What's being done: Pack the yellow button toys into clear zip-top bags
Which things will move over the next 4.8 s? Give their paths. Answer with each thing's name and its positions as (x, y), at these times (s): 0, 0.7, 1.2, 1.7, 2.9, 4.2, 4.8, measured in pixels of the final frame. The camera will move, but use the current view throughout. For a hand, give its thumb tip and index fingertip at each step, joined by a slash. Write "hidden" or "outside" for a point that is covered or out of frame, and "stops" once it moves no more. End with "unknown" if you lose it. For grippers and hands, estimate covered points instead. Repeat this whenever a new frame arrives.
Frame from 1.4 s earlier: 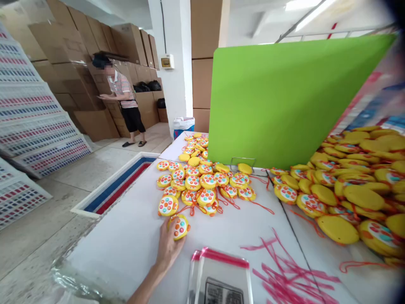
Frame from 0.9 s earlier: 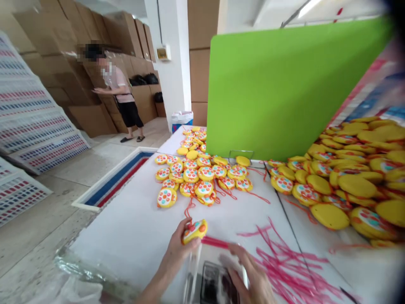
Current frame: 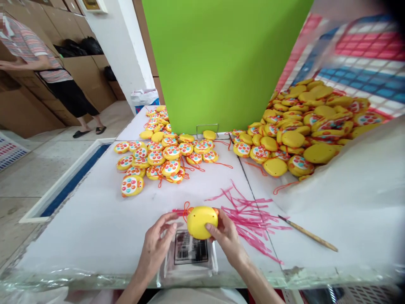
yellow button toy: (202, 222) (203, 214) (192, 237) (182, 260) (190, 223) (173, 262) (176, 258)
clear plastic bag: hidden hidden hidden hidden (187, 246) (175, 256) (182, 252)
left hand: (177, 222)/(178, 216) (181, 241)/(178, 254) (197, 219)/(192, 222) (194, 229)/(193, 236) (167, 223)/(168, 219) (167, 224)/(172, 226) (169, 225)/(172, 229)
right hand: (207, 224)/(208, 215) (209, 223)/(210, 208) (208, 247)/(194, 229) (198, 262)/(188, 243) (199, 229)/(196, 216) (176, 230)/(175, 233) (204, 211)/(202, 213)

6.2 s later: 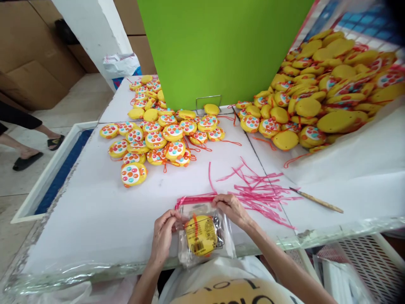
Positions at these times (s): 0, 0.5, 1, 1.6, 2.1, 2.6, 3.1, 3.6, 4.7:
yellow button toy: (201, 235) (92, 189) hidden hidden hidden hidden hidden hidden hidden
yellow button toy: (134, 174) (134, 174) (139, 178) (198, 198) (211, 202) (215, 219) (202, 211) (203, 227) (201, 241)
clear plastic bag: (202, 234) (83, 192) hidden hidden hidden hidden hidden hidden hidden
left hand: (177, 216)/(178, 219) (56, 202)/(29, 194) (142, 171)/(136, 171) (181, 199)/(191, 197) (201, 217)/(203, 218) (200, 218)/(206, 212) (189, 225)/(195, 221) (188, 210)/(189, 216) (189, 212)/(195, 211)
right hand: (220, 204)/(213, 209) (239, 204)/(234, 205) (237, 208)/(232, 206) (207, 209)/(195, 191) (218, 209)/(215, 195) (224, 214)/(213, 207) (212, 213)/(204, 199) (208, 217)/(201, 215) (192, 211)/(191, 216)

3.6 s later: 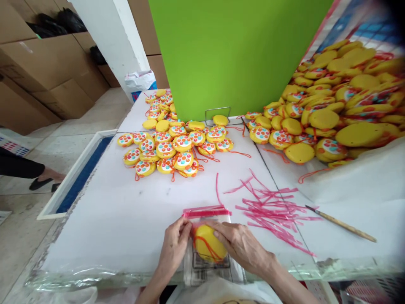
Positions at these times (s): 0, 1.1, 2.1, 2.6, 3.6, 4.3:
yellow button toy: (209, 242) (207, 257) (208, 247) (206, 247) (53, 157) hidden
yellow button toy: (184, 160) (184, 160) (184, 160) (184, 160) (184, 160) (189, 172)
clear plastic bag: (209, 255) (203, 252) (208, 244) (207, 245) (45, 153) hidden
left hand: (194, 222)/(196, 229) (195, 224)/(201, 224) (189, 226)/(190, 230) (188, 227)/(189, 229) (126, 183)/(118, 173) (184, 182)/(192, 167)
right hand: (215, 232)/(207, 229) (199, 224)/(197, 229) (283, 238)/(287, 247) (218, 222)/(217, 223) (230, 230)/(224, 235) (227, 208)/(222, 204)

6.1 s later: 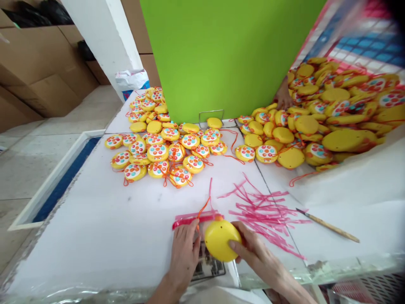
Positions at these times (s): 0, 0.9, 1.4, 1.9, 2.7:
yellow button toy: (222, 240) (202, 232) (196, 268) stops
clear plastic bag: (206, 260) (197, 264) (187, 274) (182, 278) (181, 276)
left hand: (196, 236)/(201, 227) (181, 233)/(184, 231) (184, 232)/(188, 237) (181, 233)/(185, 236) (180, 239)/(185, 242)
right hand: (230, 240)/(227, 231) (212, 234)/(206, 218) (201, 242)/(200, 245) (196, 241)/(197, 244) (245, 204)/(244, 203)

